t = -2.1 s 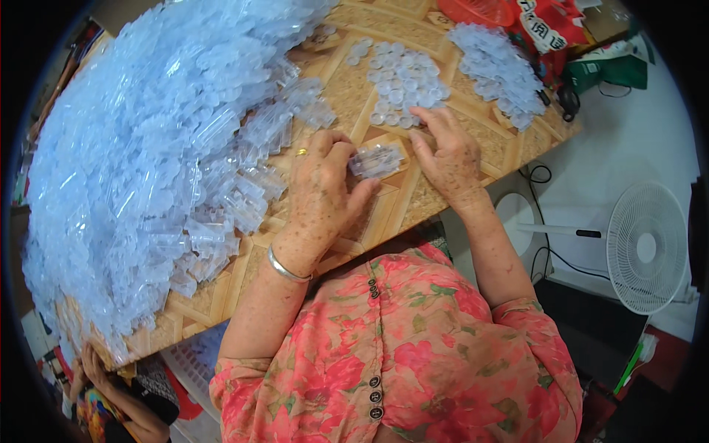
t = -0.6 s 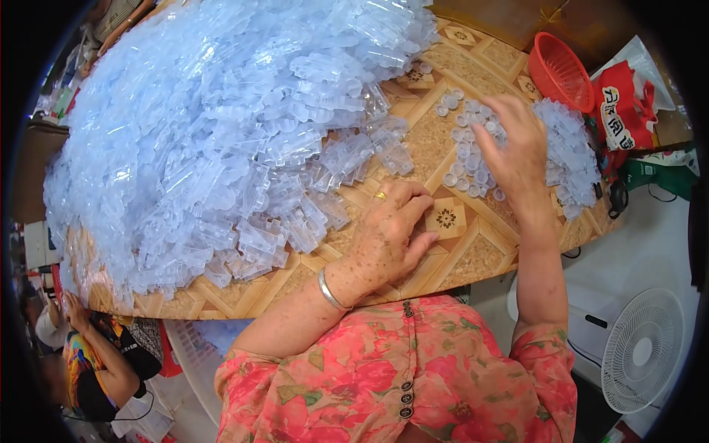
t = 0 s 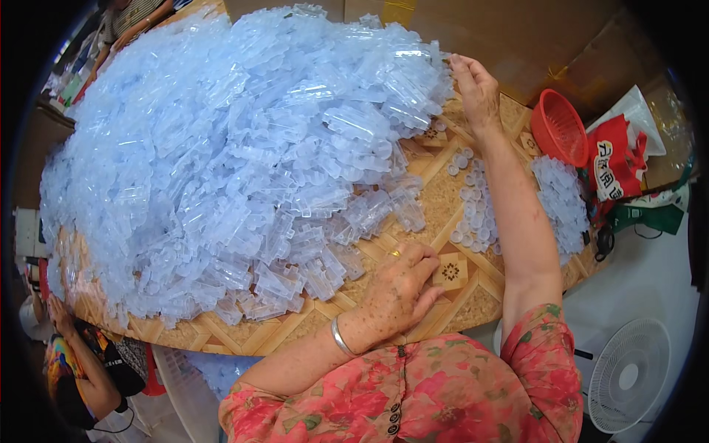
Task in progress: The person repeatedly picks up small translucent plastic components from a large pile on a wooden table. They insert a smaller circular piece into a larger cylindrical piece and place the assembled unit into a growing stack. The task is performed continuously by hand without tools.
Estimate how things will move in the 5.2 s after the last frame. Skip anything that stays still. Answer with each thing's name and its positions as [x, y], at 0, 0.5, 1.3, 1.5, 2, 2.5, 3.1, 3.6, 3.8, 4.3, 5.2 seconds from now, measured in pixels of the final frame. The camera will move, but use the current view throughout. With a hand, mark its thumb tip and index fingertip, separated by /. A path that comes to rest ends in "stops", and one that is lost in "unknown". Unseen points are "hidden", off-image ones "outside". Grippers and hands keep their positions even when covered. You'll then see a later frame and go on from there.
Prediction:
clear plastic shell half: hidden [451, 85] [448, 261] [442, 262] [442, 263] [441, 275] [442, 273] [443, 266] [443, 269] [429, 252] [420, 240]
translucent plastic mating piece: hidden hidden hidden hidden hidden hidden hidden hidden [570, 224] [488, 286] [456, 282]
left hand: [437, 288]/[438, 262] [437, 281]/[437, 254] [439, 283]/[445, 248] [432, 277]/[436, 240] [426, 278]/[438, 240] [422, 270]/[433, 240] [429, 283]/[439, 255] [431, 278]/[432, 254] [436, 280]/[436, 253] [434, 268]/[434, 240] [407, 227]/[428, 220]
right hand: [446, 62]/[448, 61] [443, 95]/[450, 81] [449, 283]/[457, 264] [449, 284]/[457, 265] [445, 282]/[455, 245] [441, 287]/[450, 249] [452, 285]/[462, 254] [559, 220]/[570, 205] [564, 219]/[572, 206] [489, 287]/[482, 268] [447, 299]/[465, 262]

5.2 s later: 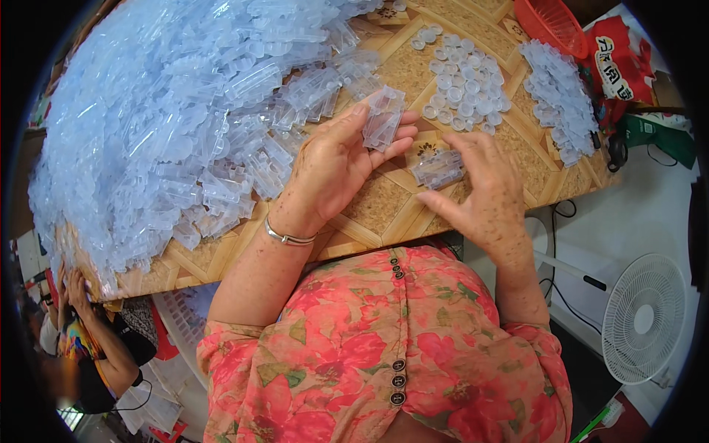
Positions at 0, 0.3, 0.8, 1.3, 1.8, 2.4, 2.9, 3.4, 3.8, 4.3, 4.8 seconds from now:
clear plastic shell half: [382, 119] [390, 128] [407, 143] [411, 139] [414, 143] [415, 144] [418, 144] [419, 141] [424, 144] [419, 144] [414, 144]
translucent plastic mating piece: [438, 168] [436, 166] [416, 143] [416, 140] [419, 145] [418, 146] [420, 146] [420, 142] [426, 145] [420, 145] [415, 145]
left hand: [359, 101]/[392, 97] [375, 112]/[400, 103] [395, 132]/[419, 115] [398, 128]/[420, 110] [402, 136]/[424, 116] [405, 138]/[427, 117] [412, 140]/[430, 117] [410, 138]/[426, 110] [407, 140]/[428, 114] [404, 136]/[427, 118] [400, 135]/[420, 117]
right hand: [429, 191]/[444, 142] [431, 183]/[435, 142] [423, 169]/[417, 116] [400, 177]/[431, 101] [404, 179]/[427, 104] [404, 175]/[426, 102] [405, 174]/[427, 104] [402, 172]/[429, 103] [405, 173]/[433, 105] [402, 172]/[429, 108] [402, 175]/[423, 106]

